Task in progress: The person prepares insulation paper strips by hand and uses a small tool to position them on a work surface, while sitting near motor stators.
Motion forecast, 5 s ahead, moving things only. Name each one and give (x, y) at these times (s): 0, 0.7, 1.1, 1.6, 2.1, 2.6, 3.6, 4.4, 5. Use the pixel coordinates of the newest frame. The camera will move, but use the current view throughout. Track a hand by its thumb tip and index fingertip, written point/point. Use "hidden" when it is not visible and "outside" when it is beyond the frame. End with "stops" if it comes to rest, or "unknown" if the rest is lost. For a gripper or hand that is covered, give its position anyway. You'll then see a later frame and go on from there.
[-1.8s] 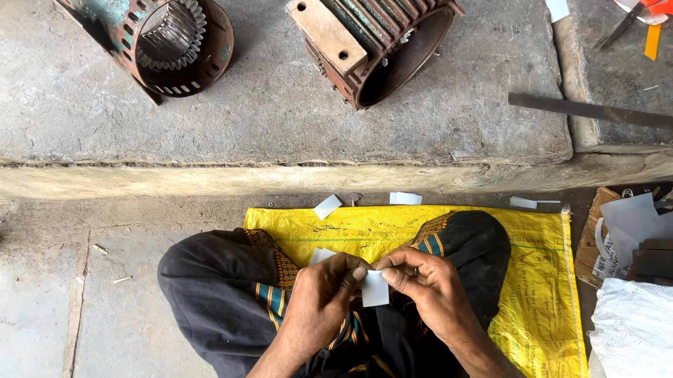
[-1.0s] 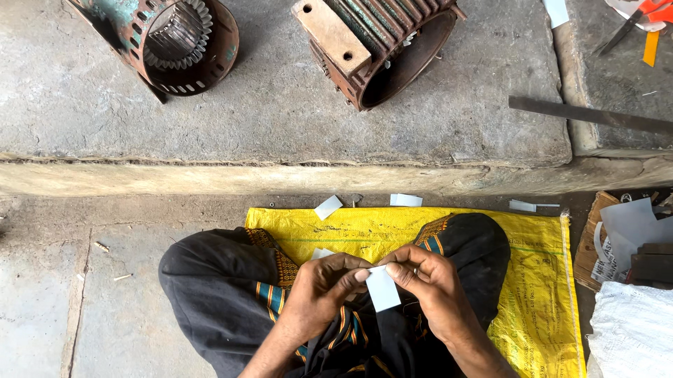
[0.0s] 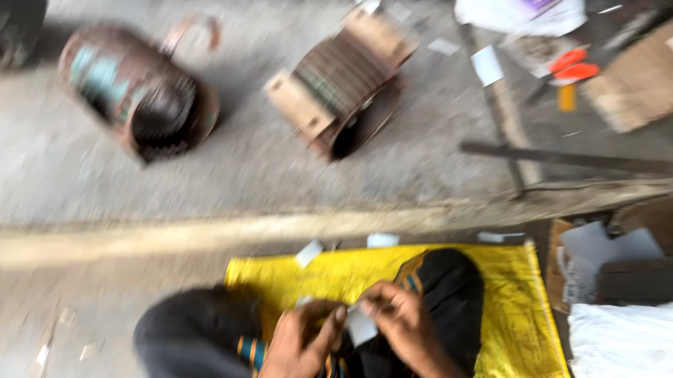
white insulation paper strip: (361, 324) (354, 309) (353, 326) (354, 325) (356, 314) (364, 305) (368, 306) (368, 308) (364, 318)
left hand: (341, 315)/(343, 310) (345, 322)/(341, 298) (335, 310)/(335, 303) (334, 312)/(337, 303) (342, 311)/(343, 299) (357, 298)/(354, 282) (362, 296)/(358, 286) (354, 301)/(355, 289) (358, 305)/(359, 306)
right hand: (361, 301)/(360, 303) (367, 302)/(365, 287) (362, 309)/(363, 308) (363, 308)/(363, 312) (365, 317)/(368, 290) (371, 301)/(368, 283) (378, 293)/(379, 282) (378, 295)/(380, 285) (375, 303)/(369, 299)

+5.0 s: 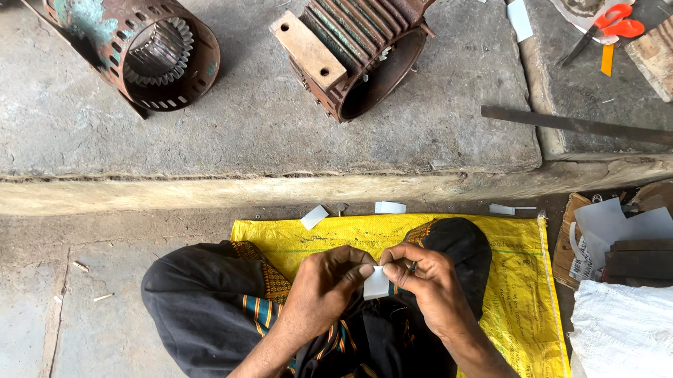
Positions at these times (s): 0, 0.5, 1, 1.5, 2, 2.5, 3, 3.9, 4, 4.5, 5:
white insulation paper strip: (375, 282) (359, 254) (318, 232) (313, 275) (313, 275) (313, 275) (313, 275) (321, 273) stops
white insulation paper strip: (390, 208) (390, 208) (390, 208) (390, 208) (389, 213) (388, 213) (380, 217) (387, 231) (388, 233) (382, 236) (383, 240)
left hand: (370, 269)/(371, 270) (358, 242)/(351, 234) (311, 224)/(310, 219) (309, 246)/(305, 243) (307, 248)/(304, 244) (306, 249)/(303, 244) (307, 249)/(303, 244) (315, 262)/(312, 252) (305, 246)/(301, 237) (302, 221)/(294, 219) (313, 233)/(294, 223)
right hand: (386, 268)/(381, 264) (373, 242)/(370, 236) (373, 231)/(369, 222) (406, 228)/(414, 215) (393, 217)/(398, 209) (394, 219)/(401, 210) (391, 219)/(394, 217) (390, 226)/(390, 228) (389, 227)/(390, 230) (383, 231)/(384, 232) (387, 239)/(385, 233)

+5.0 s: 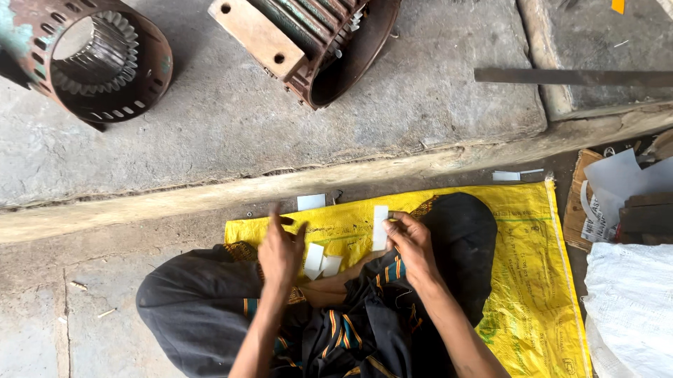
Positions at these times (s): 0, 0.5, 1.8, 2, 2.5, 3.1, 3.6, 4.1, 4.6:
white insulation paper strip: (380, 228) (351, 260) (393, 229) (382, 239) (375, 252) (316, 267) (319, 264) (337, 264) (363, 269)
left hand: (307, 225)/(287, 216) (354, 252)/(352, 254) (371, 230)/(365, 216) (370, 238)/(368, 225) (361, 241)/(362, 234) (298, 256)/(301, 250) (301, 252)/(307, 246) (323, 254)/(324, 247) (353, 258)/(351, 243)
right hand: (385, 226)/(383, 219) (374, 257)/(374, 252) (405, 228)/(406, 221) (390, 230)/(389, 223) (383, 239)/(382, 234) (295, 278)/(287, 247) (350, 269)/(348, 235) (366, 272)/(365, 232) (372, 249)/(372, 242)

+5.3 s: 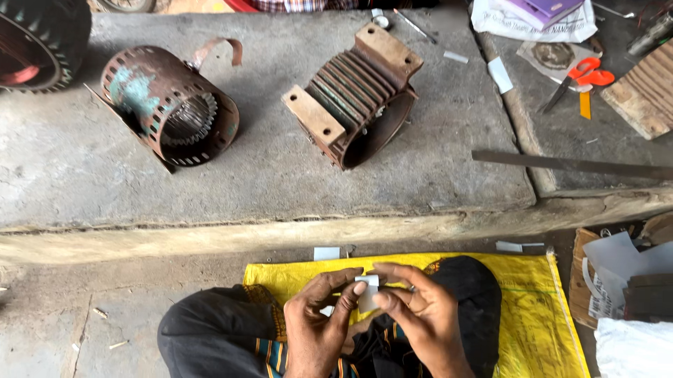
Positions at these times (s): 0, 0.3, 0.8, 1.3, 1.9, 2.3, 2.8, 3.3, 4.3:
right hand: (382, 296)/(381, 273) (383, 291)/(381, 275) (383, 287)/(386, 275) (384, 287)/(387, 280) (384, 281)/(383, 279) (387, 301)/(383, 287) (389, 281)/(387, 267) (383, 287)/(385, 280) (385, 288)/(387, 279)

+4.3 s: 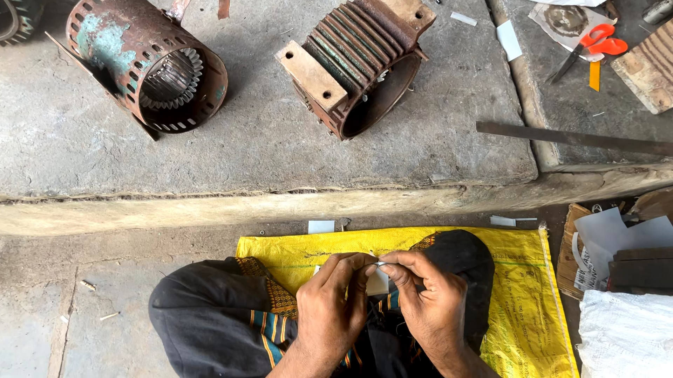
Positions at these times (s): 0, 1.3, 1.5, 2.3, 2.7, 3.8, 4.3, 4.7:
white insulation paper strip: (376, 279) (372, 218) (356, 228) stops
white insulation paper strip: hidden (375, 264) (369, 263) (360, 276) (329, 260) (321, 274) (348, 274) (348, 273)
left hand: (369, 268)/(365, 261) (315, 258)/(320, 256) (316, 263)/(320, 260) (360, 266)/(354, 258) (320, 256)/(320, 248) (320, 263)/(317, 257) (338, 265)/(334, 260) (337, 268)/(334, 257)
right hand: (384, 267)/(386, 258) (396, 242)/(402, 230) (369, 264)/(375, 254) (366, 264)/(362, 255) (325, 297)/(322, 288) (355, 263)/(349, 259) (361, 253)/(360, 250) (360, 257)/(357, 248)

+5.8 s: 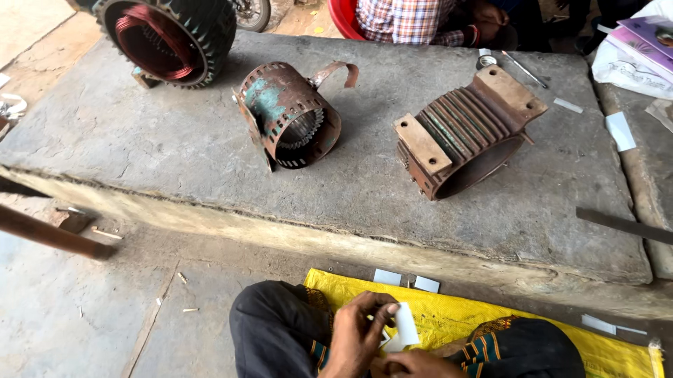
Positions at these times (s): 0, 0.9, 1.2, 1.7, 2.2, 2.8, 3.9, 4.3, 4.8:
white insulation paper strip: (406, 323) (404, 328) (416, 328) (401, 329) (399, 330) (399, 331) (427, 315) stops
left hand: (395, 306)/(395, 304) (391, 310)/(391, 309) (400, 312)/(400, 310) (389, 313)/(389, 312) (388, 310)/(388, 310) (388, 314)/(387, 313) (423, 297)/(422, 294) (423, 308)/(421, 298) (425, 310)/(423, 300)
right hand: (392, 376)/(387, 370) (408, 367)/(402, 354) (352, 374)/(347, 355) (374, 376)/(370, 362) (411, 369)/(409, 364) (403, 364)/(391, 358) (435, 304)/(436, 299) (435, 309)/(438, 307) (435, 315)/(434, 302)

